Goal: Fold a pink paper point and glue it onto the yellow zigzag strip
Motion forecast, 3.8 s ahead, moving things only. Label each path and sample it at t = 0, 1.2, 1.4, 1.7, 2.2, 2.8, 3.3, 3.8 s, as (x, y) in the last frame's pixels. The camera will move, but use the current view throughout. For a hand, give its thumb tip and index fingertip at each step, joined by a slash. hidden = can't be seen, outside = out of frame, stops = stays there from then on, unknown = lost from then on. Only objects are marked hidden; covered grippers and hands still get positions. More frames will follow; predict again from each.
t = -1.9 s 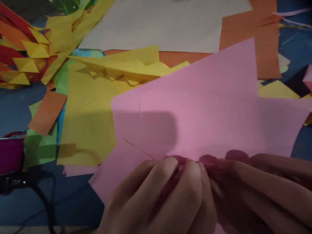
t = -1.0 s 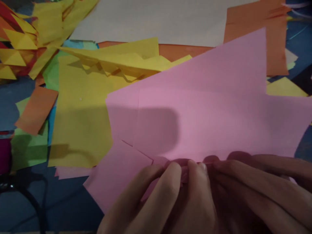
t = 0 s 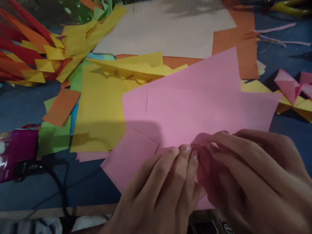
small folded pink paper point: (201, 156) (192, 157) (189, 155) (188, 154) (190, 150) stops
left hand: (193, 189)/(195, 158) (187, 189)/(195, 175) (187, 185)/(190, 174) (188, 176)/(186, 171) (193, 172)/(186, 166) (186, 176)/(191, 175) (192, 167)/(192, 170) (190, 159)/(185, 166)

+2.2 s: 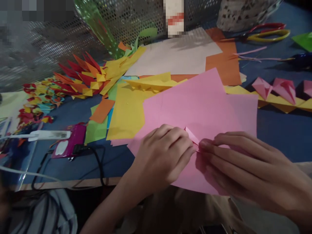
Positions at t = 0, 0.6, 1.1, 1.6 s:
left hand: (193, 149)/(189, 148) (189, 153)/(193, 153) (192, 145)/(193, 150) (191, 141)/(188, 148)
right hand: (212, 164)/(202, 160) (212, 166)/(203, 158) (220, 169)/(203, 157) (216, 170)/(203, 155)

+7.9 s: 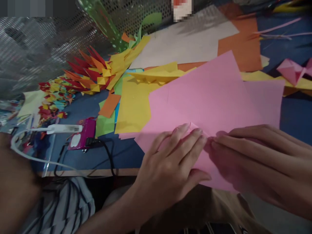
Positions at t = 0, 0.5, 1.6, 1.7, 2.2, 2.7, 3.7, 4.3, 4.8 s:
small folded pink paper point: (196, 130) hidden (199, 144) (198, 145) (190, 140) (196, 141) (197, 141) (197, 141) (186, 140)
left hand: (201, 167)/(206, 138) (168, 145)/(177, 131) (196, 165)/(198, 156) (194, 163)/(195, 155) (192, 162)/(195, 152) (192, 150)/(194, 152) (193, 143)/(190, 150) (195, 145)/(192, 147) (192, 168)/(197, 150)

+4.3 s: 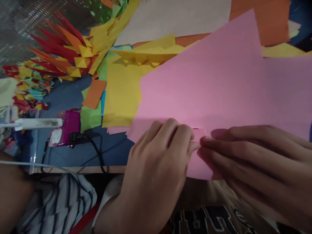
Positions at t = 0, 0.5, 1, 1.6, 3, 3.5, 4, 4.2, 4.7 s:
small folded pink paper point: (197, 135) (185, 134) (205, 141) (206, 139) (211, 139) (210, 143) (208, 140) (209, 140) (196, 142)
left hand: (195, 141)/(192, 143) (191, 166)/(197, 146) (195, 137)/(210, 125) (200, 135)/(206, 135) (196, 140)/(204, 138) (200, 146)/(204, 145) (191, 152)/(202, 142) (199, 156)/(201, 148) (191, 142)/(194, 139)
right hand: (227, 165)/(204, 151) (226, 167)/(204, 154) (228, 169)/(212, 159) (219, 149)/(217, 142) (226, 152)/(216, 140) unknown

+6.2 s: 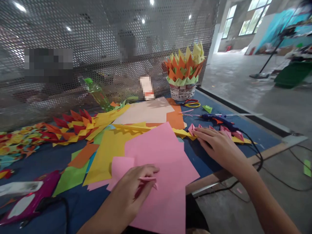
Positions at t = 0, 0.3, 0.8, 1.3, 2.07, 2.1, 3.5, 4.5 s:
small folded pink paper point: (149, 181) (140, 182) (155, 174) (145, 129) (158, 172) (159, 172) hidden hidden
yellow zigzag strip with pink points: (180, 133) (183, 134) (180, 114) (177, 104) (169, 157) (169, 157) (155, 160) (150, 164)
left hand: (153, 182)/(158, 173) (146, 182)/(150, 177) (160, 176)/(166, 165) (147, 132)/(150, 125) (159, 178)/(160, 181) (159, 178)/(161, 180) (138, 169)/(139, 162) (137, 177)/(144, 169)
right hand: (201, 138)/(192, 132) (201, 143)/(194, 134) (204, 117)/(205, 114) (206, 113)/(204, 103) (190, 168)/(178, 153) (190, 170)/(178, 152) (169, 169)/(157, 163) (164, 167)/(157, 169)

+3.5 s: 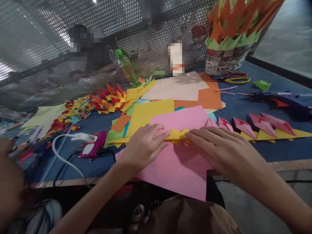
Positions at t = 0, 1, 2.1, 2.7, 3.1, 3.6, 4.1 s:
small folded pink paper point: hidden hidden (134, 144) (135, 150) (135, 152) (132, 150) (183, 147)
yellow zigzag strip with pink points: (185, 135) (180, 139) (180, 140) (181, 140) (184, 140) (188, 139) (201, 138)
left hand: (167, 141)/(168, 135) (166, 147)/(172, 141) (143, 164)/(144, 142) (146, 167)/(142, 144) (146, 168)/(143, 145) (138, 165)/(142, 144) (190, 167)/(191, 145)
right hand: (201, 146)/(188, 138) (195, 143)/(187, 144) (189, 164)/(183, 150) (188, 161)/(183, 147) (186, 163)/(185, 148) (185, 162)/(184, 146) (198, 157)/(189, 149)

